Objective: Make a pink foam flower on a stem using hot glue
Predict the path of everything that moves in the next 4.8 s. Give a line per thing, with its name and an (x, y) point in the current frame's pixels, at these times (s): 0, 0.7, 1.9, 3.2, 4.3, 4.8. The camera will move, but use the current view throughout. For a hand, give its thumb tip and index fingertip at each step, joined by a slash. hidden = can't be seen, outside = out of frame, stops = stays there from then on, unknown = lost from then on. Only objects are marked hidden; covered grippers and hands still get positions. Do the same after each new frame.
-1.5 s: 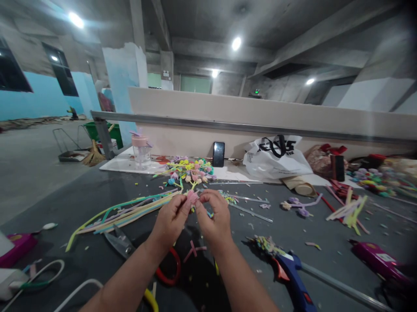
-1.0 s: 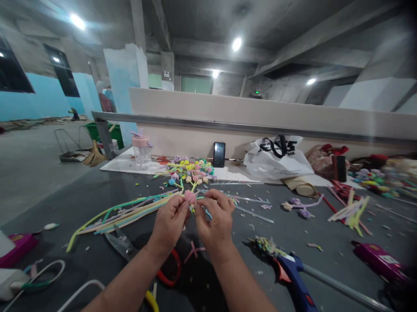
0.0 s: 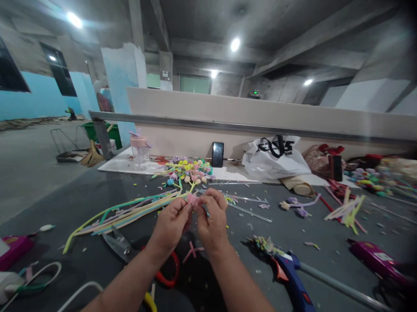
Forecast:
pink flower on a stem: (192, 200) (191, 202) (194, 203) (191, 205) outside hidden
left hand: (192, 205)/(189, 218) (188, 209)/(189, 215) (192, 207)/(196, 206) (190, 206)/(191, 208) outside unknown
right hand: (199, 204)/(196, 206) (199, 203)/(199, 207) (201, 200)/(197, 194) (199, 202)/(196, 202) (190, 258)/(183, 239) unknown

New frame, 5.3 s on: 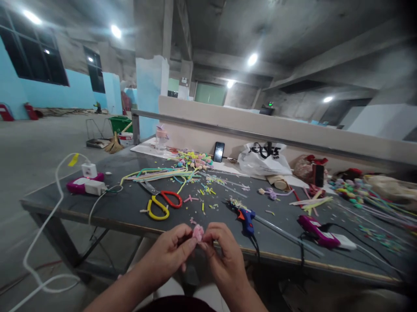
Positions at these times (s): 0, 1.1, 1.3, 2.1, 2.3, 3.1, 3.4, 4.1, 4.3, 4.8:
pink flower on a stem: (198, 233) (185, 240) (185, 240) (182, 243) (178, 244) (183, 241) (182, 242) (182, 249) (179, 248) (171, 252)
left hand: (200, 241)/(196, 249) (184, 245)/(177, 261) (185, 248)/(177, 258) (186, 248)/(182, 259) (180, 245)/(182, 256) (182, 245)/(187, 251) (182, 243)/(185, 255) (181, 252)/(182, 262) (179, 248)/(178, 263) (170, 251)/(170, 265)
right hand: (205, 242)/(203, 246) (195, 239)/(190, 247) (194, 240)/(189, 246) (192, 240)/(188, 243) (197, 236)/(193, 231) (182, 248)/(181, 231) (183, 252)/(180, 233) (179, 260)/(176, 236) (179, 261)/(179, 232) (180, 255)/(176, 238)

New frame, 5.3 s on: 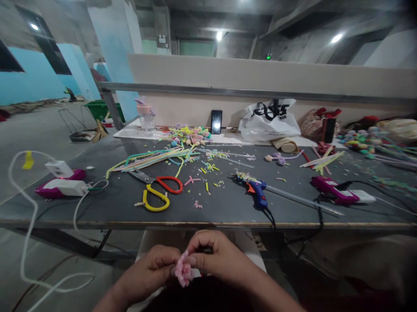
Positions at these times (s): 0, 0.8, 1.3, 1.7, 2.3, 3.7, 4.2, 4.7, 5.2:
pink flower on a stem: (184, 270) (190, 275) (184, 236) (188, 241) (188, 240) (193, 227) (200, 230) (203, 227) (206, 229)
left hand: (185, 267)/(184, 284) (191, 272)/(189, 291) (177, 240)/(180, 245) (186, 249)/(188, 244) (186, 245)/(187, 244) (193, 230)/(194, 244) (201, 238)/(198, 245) (205, 254)/(203, 257) (206, 271)/(207, 270)
right hand: (186, 259)/(183, 259) (197, 265)/(192, 272) (188, 261)/(181, 230) (186, 250)/(184, 234) (188, 259)/(184, 228) (193, 241)/(185, 231) (198, 237)/(192, 244) (200, 236)/(199, 238) (204, 242)/(200, 236)

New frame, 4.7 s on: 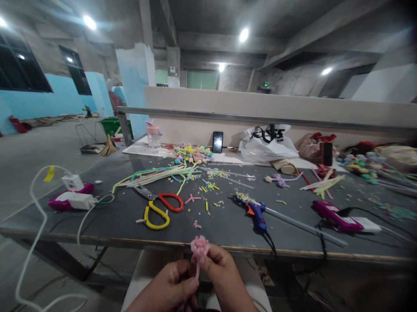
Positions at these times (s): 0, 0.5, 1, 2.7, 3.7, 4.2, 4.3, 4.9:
pink flower on a stem: (200, 248) (202, 251) (211, 239) (203, 224) (188, 165) (180, 164) (178, 164) (169, 163)
left hand: (200, 278)/(198, 283) (200, 295)/(202, 297) outside unknown
right hand: (196, 256)/(195, 260) (199, 263)/(197, 257) (208, 246)/(203, 252) (204, 231)/(200, 235) (202, 239)/(198, 231) (203, 240)/(199, 233) (202, 241)/(199, 233) (210, 229)/(209, 216)

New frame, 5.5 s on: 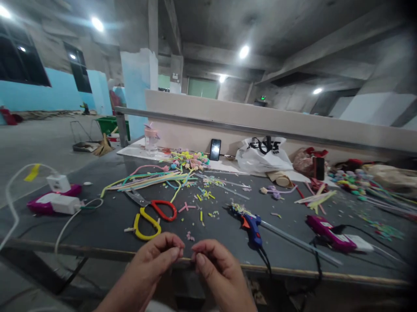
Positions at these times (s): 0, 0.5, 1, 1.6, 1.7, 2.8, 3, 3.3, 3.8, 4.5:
short pink pipe cleaner pieces: (186, 207) (186, 207) (186, 207) (186, 207) (186, 207) (185, 199) (188, 206) stops
left hand: (180, 249)/(181, 250) (184, 262)/(181, 261) (181, 275)/(180, 269) (182, 261)/(174, 265) (181, 266)/(172, 271) (148, 216)/(152, 208) (147, 216)/(150, 209) (146, 216)/(151, 210) (153, 164)/(155, 164) (144, 170)/(144, 173)
right hand: (195, 257)/(191, 254) (187, 267)/(184, 265) (186, 276)/(191, 280) (192, 275)/(196, 278) (188, 280)/(193, 277) (188, 199)/(185, 200) (193, 192)/(189, 190) (196, 192)/(191, 191) (194, 195)/(188, 193) (184, 173)/(184, 170)

